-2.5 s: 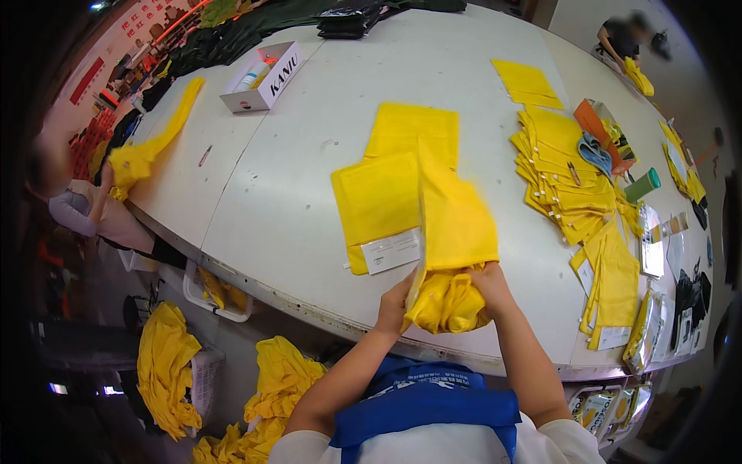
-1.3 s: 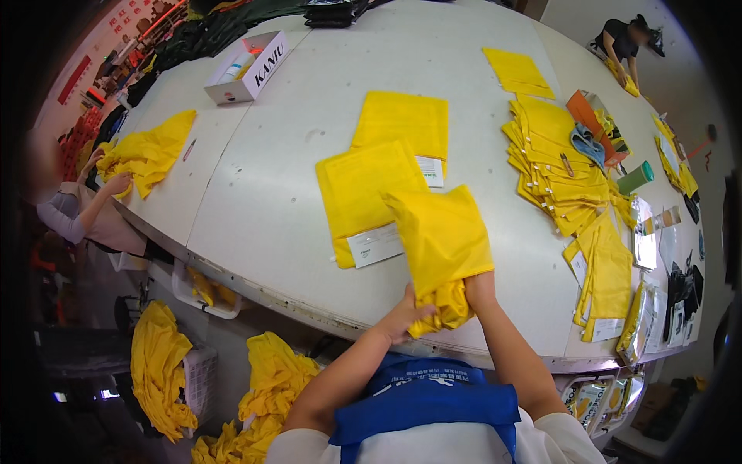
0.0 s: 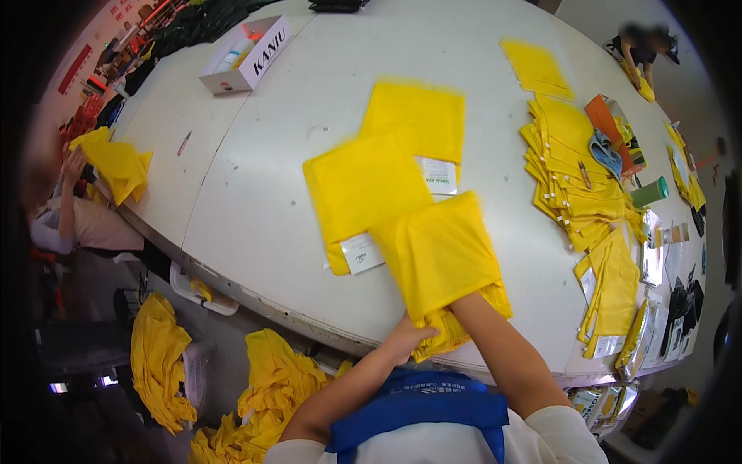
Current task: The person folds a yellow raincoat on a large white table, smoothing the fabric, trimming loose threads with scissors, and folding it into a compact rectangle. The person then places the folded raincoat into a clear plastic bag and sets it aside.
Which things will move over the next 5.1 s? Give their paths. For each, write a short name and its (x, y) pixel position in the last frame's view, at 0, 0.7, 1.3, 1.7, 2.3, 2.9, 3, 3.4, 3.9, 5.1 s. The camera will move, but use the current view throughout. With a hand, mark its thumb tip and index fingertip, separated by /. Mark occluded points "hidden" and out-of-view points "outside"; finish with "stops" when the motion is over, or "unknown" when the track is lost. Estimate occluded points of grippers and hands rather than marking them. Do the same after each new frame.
yellow fabric pouch: (441, 255) (470, 263) (483, 351) (490, 349) (486, 348) (494, 349) (498, 351) (500, 349) (494, 349) (492, 332)
yellow raincoat: (441, 331) (402, 299) (446, 323) (448, 326) (443, 326) (451, 324) (454, 328) (459, 324) (452, 326) (447, 325)
left hand: (436, 328)/(432, 304) (386, 293)/(370, 276) (436, 305)/(439, 294) (440, 299)/(438, 289) (441, 302)/(441, 296) (448, 320)/(456, 311) (449, 324)/(456, 314) (449, 317)/(453, 308) (446, 289)/(442, 283) (427, 304)/(425, 301)

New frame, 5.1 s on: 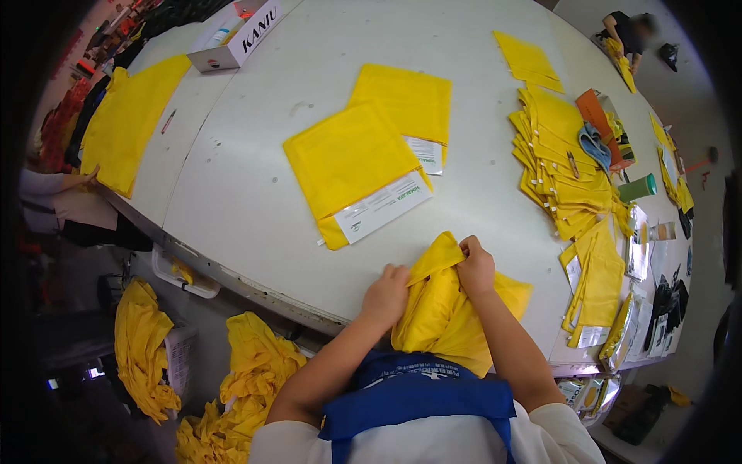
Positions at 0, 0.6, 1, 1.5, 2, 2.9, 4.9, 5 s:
yellow fabric pouch: (475, 316) (493, 299) (479, 293) (470, 291) (468, 292) (482, 290) (471, 301) (472, 301)
yellow raincoat: (429, 307) (448, 286) (447, 277) (443, 280) (433, 286) (447, 269) hidden hidden
left hand: (409, 286)/(406, 282) (420, 305)/(424, 297) (417, 309)/(414, 292) (420, 310)/(413, 290) (414, 314)/(406, 294) (433, 290)/(426, 288) (417, 321)/(410, 286) (418, 309)/(409, 278)
right hand: (451, 255)/(460, 247) (435, 337)/(429, 312) (432, 319)/(424, 306) (427, 330)/(420, 318) (421, 338)/(415, 329) (429, 321)/(440, 286) (475, 250)/(482, 244) (472, 261)/(481, 253)

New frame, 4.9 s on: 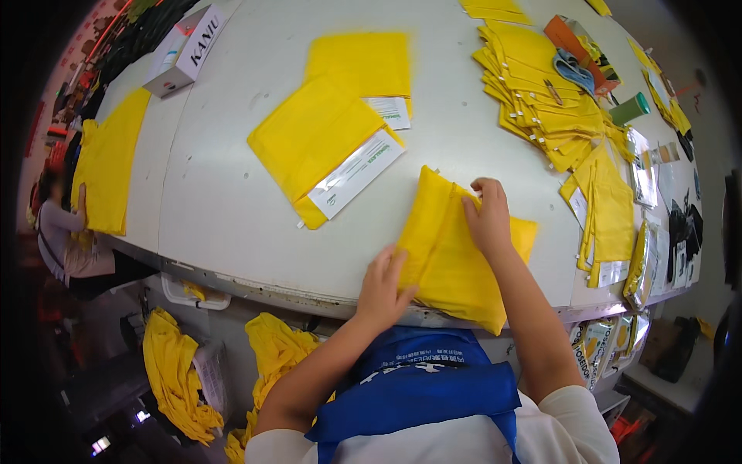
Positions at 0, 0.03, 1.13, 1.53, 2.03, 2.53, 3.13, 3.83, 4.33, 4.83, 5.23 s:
yellow fabric pouch: (461, 253) (463, 253) (644, 261) stops
yellow raincoat: hidden hidden hidden hidden (313, 351) (313, 351) (305, 393) (281, 387) (299, 72) (403, 96) (403, 91)
left hand: (417, 287)/(401, 250) (417, 274)/(400, 242) (461, 307)/(460, 287) (418, 348)/(416, 339) (378, 379)/(359, 384) (335, 364)/(314, 368) (361, 421)/(368, 417) (273, 366)/(272, 356) unknown
right hand: (463, 197)/(470, 190) (462, 210)/(471, 199) (651, 297)/(646, 292) (610, 284)/(613, 280) (465, 275)/(463, 258) (432, 295)/(441, 278) (368, 375)/(364, 352) outside unknown

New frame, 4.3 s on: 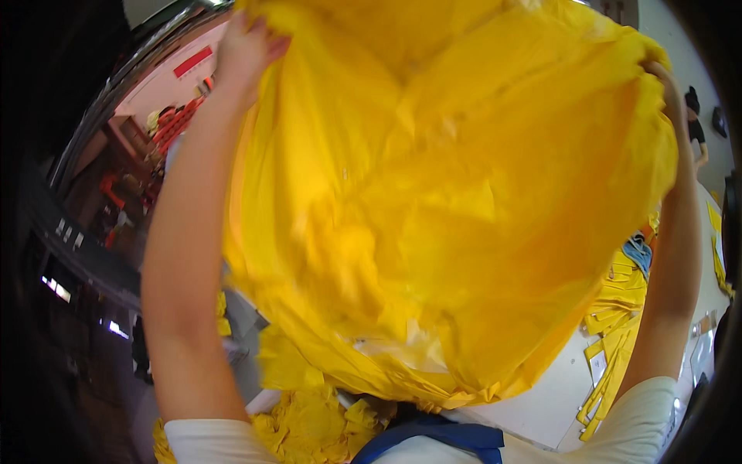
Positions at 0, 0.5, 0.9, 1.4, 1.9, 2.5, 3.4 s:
yellow raincoat: (446, 209) (503, 244) (504, 241) (482, 234) (487, 242) (482, 253) (491, 262)
left hand: (270, 28)/(260, 22) (394, 268)/(389, 234) (382, 282)/(378, 265) (423, 368)/(438, 340) (425, 295)/(424, 285) (403, 298)/(410, 293) (397, 292)/(392, 292)
right hand: (646, 59)/(635, 61) (542, 309)/(575, 295) (534, 283)/(555, 269) (602, 158)/(613, 133) (496, 331)/(515, 331) (497, 361)/(508, 338) (435, 359)/(438, 350)

